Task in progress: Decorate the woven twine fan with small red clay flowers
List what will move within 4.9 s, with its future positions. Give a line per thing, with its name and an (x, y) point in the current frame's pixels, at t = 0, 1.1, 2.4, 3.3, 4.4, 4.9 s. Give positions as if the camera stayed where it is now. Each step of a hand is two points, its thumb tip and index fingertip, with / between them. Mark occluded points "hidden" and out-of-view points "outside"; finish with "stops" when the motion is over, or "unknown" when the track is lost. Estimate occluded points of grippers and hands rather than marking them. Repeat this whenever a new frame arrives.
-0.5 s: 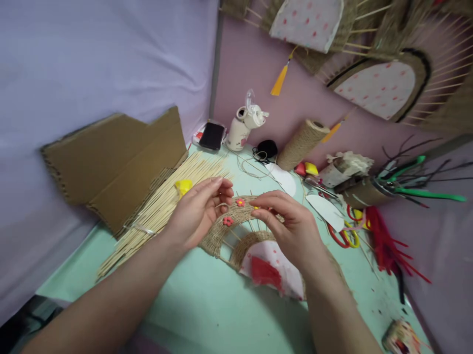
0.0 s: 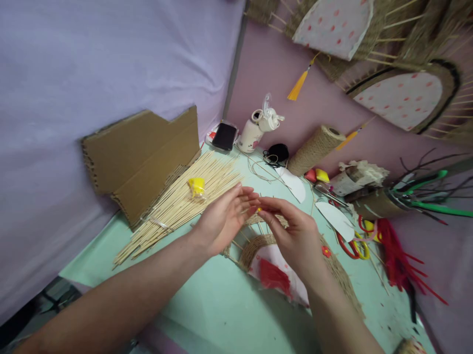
tiny yellow clay ball: (259, 210) hidden (238, 220) stops
left hand: (242, 183)/(251, 190) (218, 177)/(252, 184) (190, 160)/(219, 161) (201, 163)/(222, 163) (205, 165)/(224, 162) (206, 165)/(224, 162)
right hand: (260, 211)/(254, 203) (223, 279)/(225, 216) (240, 217)/(239, 219) (250, 223)/(237, 218) (249, 232)/(235, 224) (251, 233)/(235, 221)

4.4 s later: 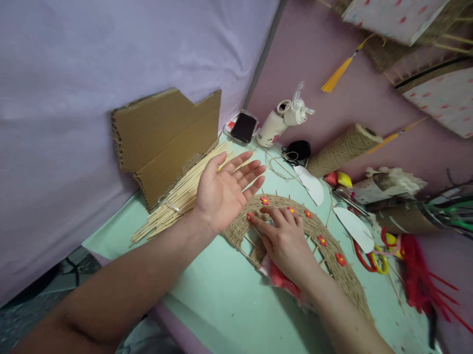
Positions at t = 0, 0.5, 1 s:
right hand: (263, 228)/(249, 218) (265, 229)/(249, 215) (276, 227)/(262, 209)

